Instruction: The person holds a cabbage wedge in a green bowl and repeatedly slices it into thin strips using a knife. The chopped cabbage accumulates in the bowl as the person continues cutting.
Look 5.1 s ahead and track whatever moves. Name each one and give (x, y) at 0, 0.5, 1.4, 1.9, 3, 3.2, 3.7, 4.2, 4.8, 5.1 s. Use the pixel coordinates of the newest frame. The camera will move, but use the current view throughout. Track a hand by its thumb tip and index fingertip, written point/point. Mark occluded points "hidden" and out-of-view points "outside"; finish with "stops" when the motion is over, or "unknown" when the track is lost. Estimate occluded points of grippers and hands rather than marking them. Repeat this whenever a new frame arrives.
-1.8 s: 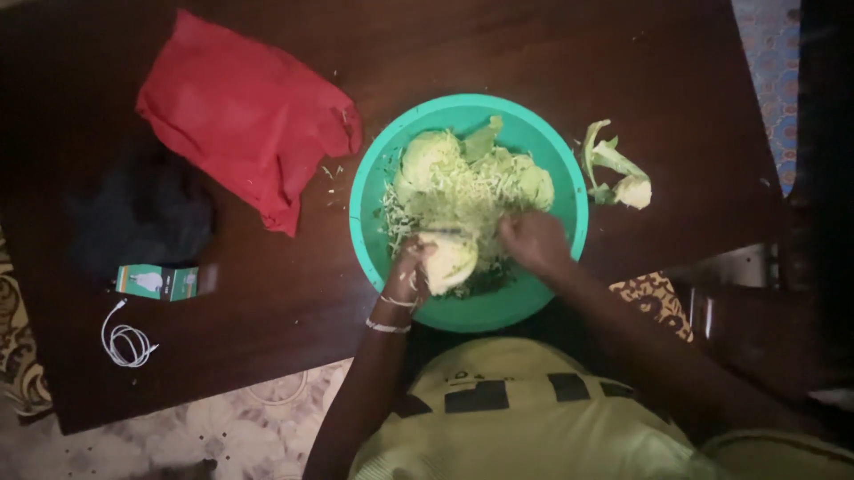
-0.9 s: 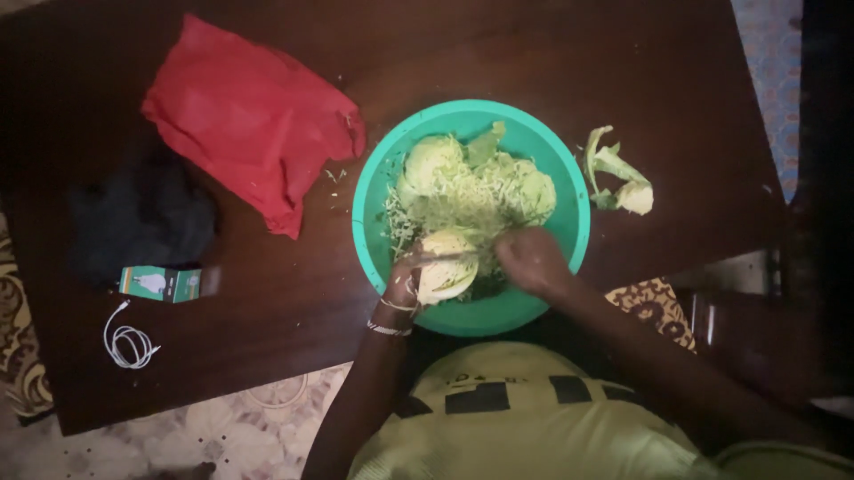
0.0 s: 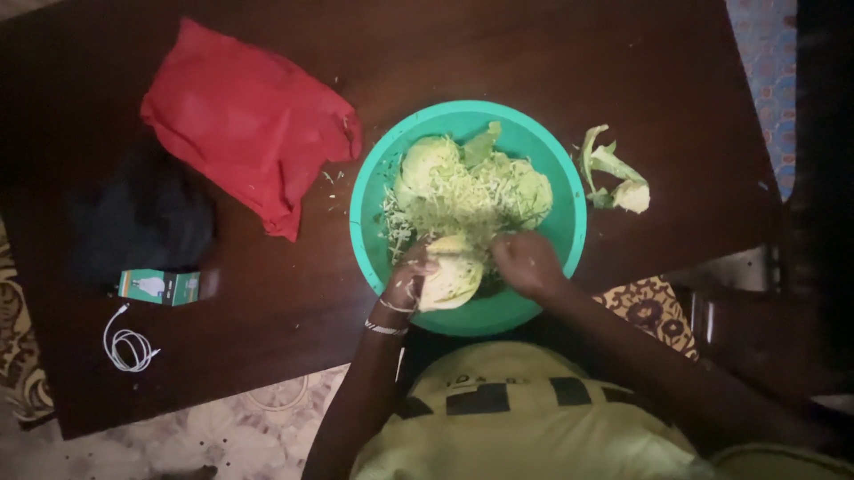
pale cabbage wedge: (451, 273) (458, 282) (454, 245) (436, 230) (429, 212) (431, 211) stops
kitchen knife: (467, 255) (468, 236) (493, 188) (454, 210) (431, 207) (417, 231) (417, 231) (427, 229) (414, 220) (429, 208)
left hand: (428, 274)/(446, 242) (443, 277)/(442, 241) (419, 215)/(452, 212) (392, 202)/(443, 191) (376, 199)/(408, 174) (377, 202)/(412, 176) (378, 205)/(403, 181) (378, 204)/(419, 182) (380, 202)/(412, 180) (385, 202)/(426, 179)
right hand: (494, 239)/(504, 255) (493, 238)/(511, 254) (475, 239)/(480, 215) (468, 243)/(475, 246) (459, 237)/(465, 255) (452, 267)/(460, 273) (454, 267)/(457, 275) (456, 266)/(460, 271) (453, 269)/(455, 265) (463, 257)/(457, 249)

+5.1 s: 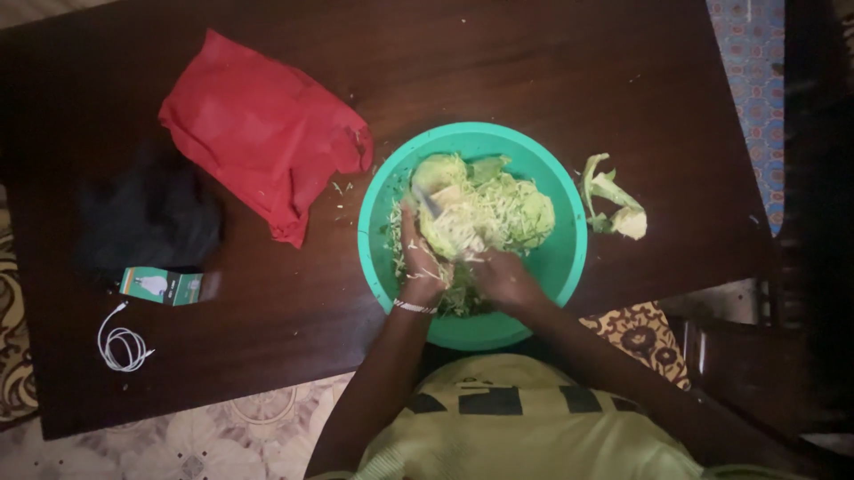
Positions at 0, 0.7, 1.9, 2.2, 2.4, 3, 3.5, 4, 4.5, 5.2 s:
pale cabbage wedge: (447, 225) (442, 225) (452, 236) (452, 252) (455, 261) (454, 264) (453, 266) (455, 275) (453, 277) (459, 288)
kitchen knife: (442, 217) (449, 215) (490, 213) (480, 221) (477, 222) (456, 226) (474, 230) (469, 257) stops
left hand: (401, 208)/(440, 190) (397, 207)/(433, 192) (442, 239)/(431, 213) (446, 256)/(436, 233) (457, 267)/(455, 239) (450, 257)/(462, 249) (443, 257)/(468, 254) (443, 259)/(473, 260) (442, 271)/(464, 268) (451, 280)/(472, 267)
right hand: (472, 266)/(466, 259) (471, 249)/(472, 256) (477, 252)/(481, 245) (482, 263)/(482, 254) (477, 262)/(478, 258) (492, 251)/(485, 228) (509, 232)/(510, 235) (505, 244)/(514, 258) (502, 250)/(510, 270) (499, 246)/(506, 263)

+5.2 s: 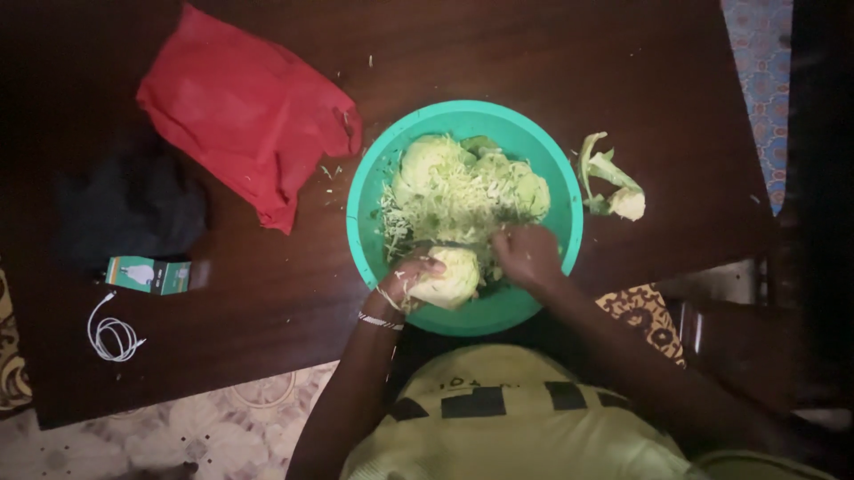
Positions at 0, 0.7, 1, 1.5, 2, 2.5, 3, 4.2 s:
pale cabbage wedge: (448, 275) (452, 266) (451, 264) (451, 268) (456, 272) (461, 279) (449, 251) (450, 262)
kitchen knife: (460, 245) (459, 256) (461, 252) (465, 231) (458, 259) (467, 254) (450, 259) (471, 237)
left hand: (440, 267)/(462, 252) (450, 272)/(445, 239) (452, 276)/(445, 237) (450, 277)/(448, 242) (448, 282)/(454, 265) (448, 262)/(462, 246) (443, 254)/(447, 229) (460, 268)/(463, 244)
right hand: (490, 230)/(499, 247) (492, 235)/(500, 247) (495, 235)/(500, 255) (499, 226)/(512, 246) (493, 233)/(496, 245) (493, 233)/(494, 248) (486, 240)/(496, 251) (504, 224)/(519, 246)

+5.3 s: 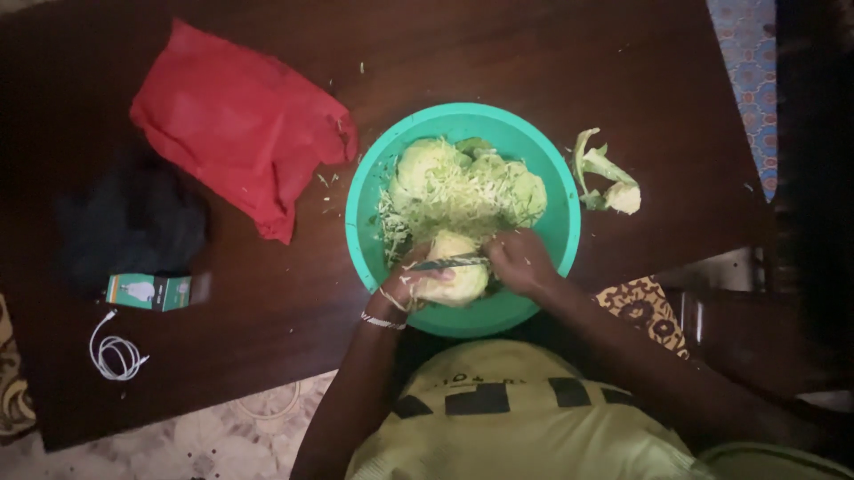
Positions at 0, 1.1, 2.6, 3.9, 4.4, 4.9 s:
kitchen knife: (459, 261) (462, 252) (444, 242) (466, 228) (464, 243) (455, 258)
left hand: (446, 277)/(457, 245) (451, 279)/(461, 251) (453, 260)/(448, 242) (432, 274)/(441, 262) (439, 270)/(440, 237) (437, 258)/(443, 239)

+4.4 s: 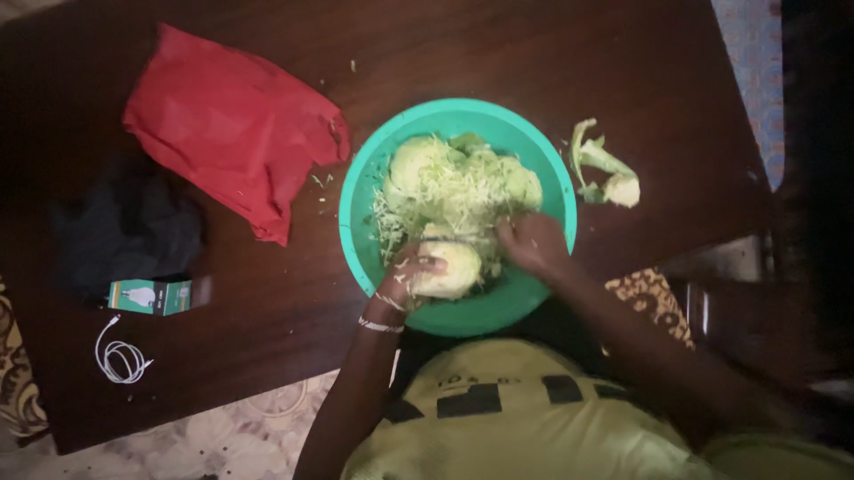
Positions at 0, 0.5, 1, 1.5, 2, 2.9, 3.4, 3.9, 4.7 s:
pale cabbage wedge: (447, 267) (447, 258) (457, 271) (451, 266) (450, 265) (455, 272) (449, 275) (451, 260) (436, 247)
kitchen knife: (463, 239) (453, 254) (464, 234) (454, 257) (454, 245) (451, 247) (457, 242) (456, 226) (444, 247)
left hand: (438, 267)/(438, 233) (436, 255)/(442, 235) (441, 268)/(448, 246) (442, 270)/(442, 244) (440, 269)/(438, 243) (441, 277)/(448, 254) (432, 275)/(434, 254) (450, 268)/(445, 244) (440, 256)/(427, 233)
right hand: (493, 226)/(508, 243) (493, 235)/(505, 250) (491, 223)/(506, 243) (488, 236)/(497, 250) (485, 238)/(502, 255) (485, 223)/(490, 235) (491, 229)/(504, 242) (488, 226)/(506, 256) (485, 236)/(498, 257)

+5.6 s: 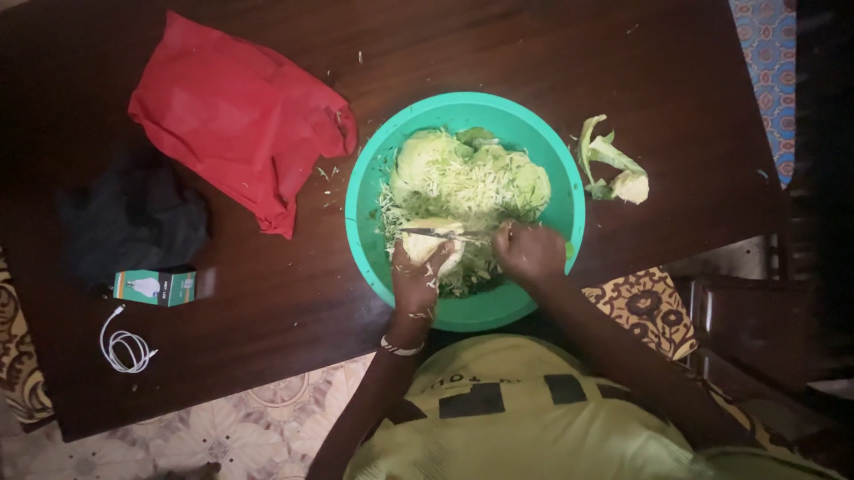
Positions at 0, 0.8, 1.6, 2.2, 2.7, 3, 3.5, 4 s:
pale cabbage wedge: (432, 244) (438, 235) (457, 247) (454, 241) (449, 258) (444, 256) (454, 257) (452, 265)
kitchen knife: (456, 236) (439, 228) (469, 219) (461, 247) (474, 226) (462, 219) (455, 256) (473, 234)
left hand: (442, 250)/(417, 228) (440, 252)/(411, 222) (444, 239)/(451, 233) (442, 241)/(454, 229) (433, 245)/(447, 234) (425, 242)/(439, 229) (434, 249)/(446, 230) (439, 253)/(453, 241)
right hand: (496, 229)/(509, 251) (491, 222)/(502, 246) (514, 224)/(528, 248) (501, 232)/(502, 247) (504, 225)/(509, 253) (497, 220)/(509, 239) (492, 240)/(504, 247) (506, 227)/(516, 250)

